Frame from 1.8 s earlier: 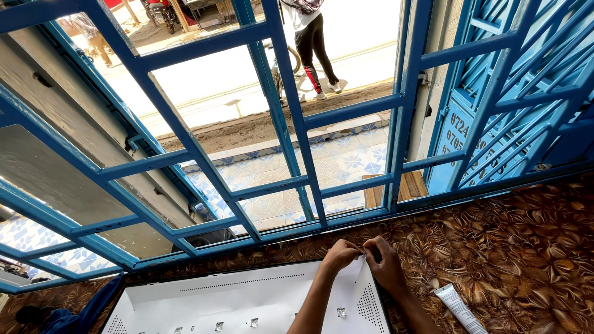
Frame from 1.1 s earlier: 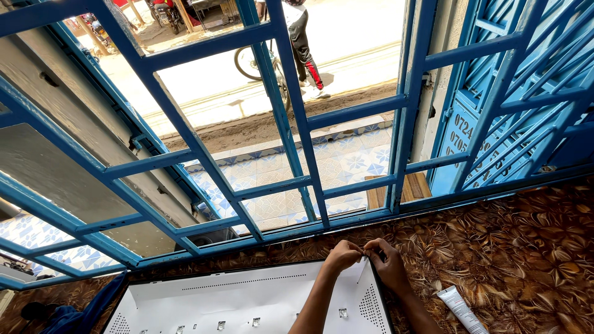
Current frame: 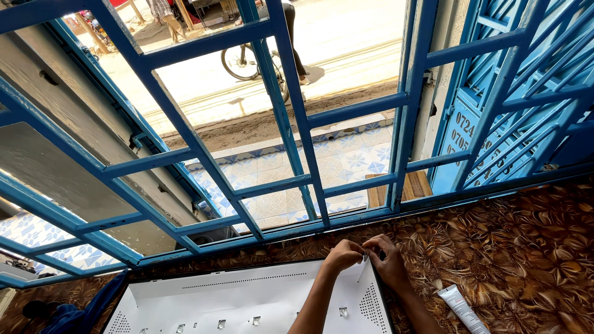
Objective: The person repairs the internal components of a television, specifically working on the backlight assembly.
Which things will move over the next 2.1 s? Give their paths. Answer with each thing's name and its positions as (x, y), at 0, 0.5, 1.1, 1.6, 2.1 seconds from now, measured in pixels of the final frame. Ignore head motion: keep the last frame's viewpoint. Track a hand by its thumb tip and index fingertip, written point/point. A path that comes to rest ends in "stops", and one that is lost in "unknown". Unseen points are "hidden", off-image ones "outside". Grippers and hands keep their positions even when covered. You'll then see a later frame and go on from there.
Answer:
left hand: (361, 260)/(363, 262) (360, 262)/(367, 259) (361, 262)/(365, 262) (357, 260)/(360, 259) (382, 292)/(400, 290)
right hand: (365, 250)/(363, 246) (369, 248)/(366, 244) (376, 245)/(374, 240) (391, 242)/(384, 237) (396, 244)/(385, 239)

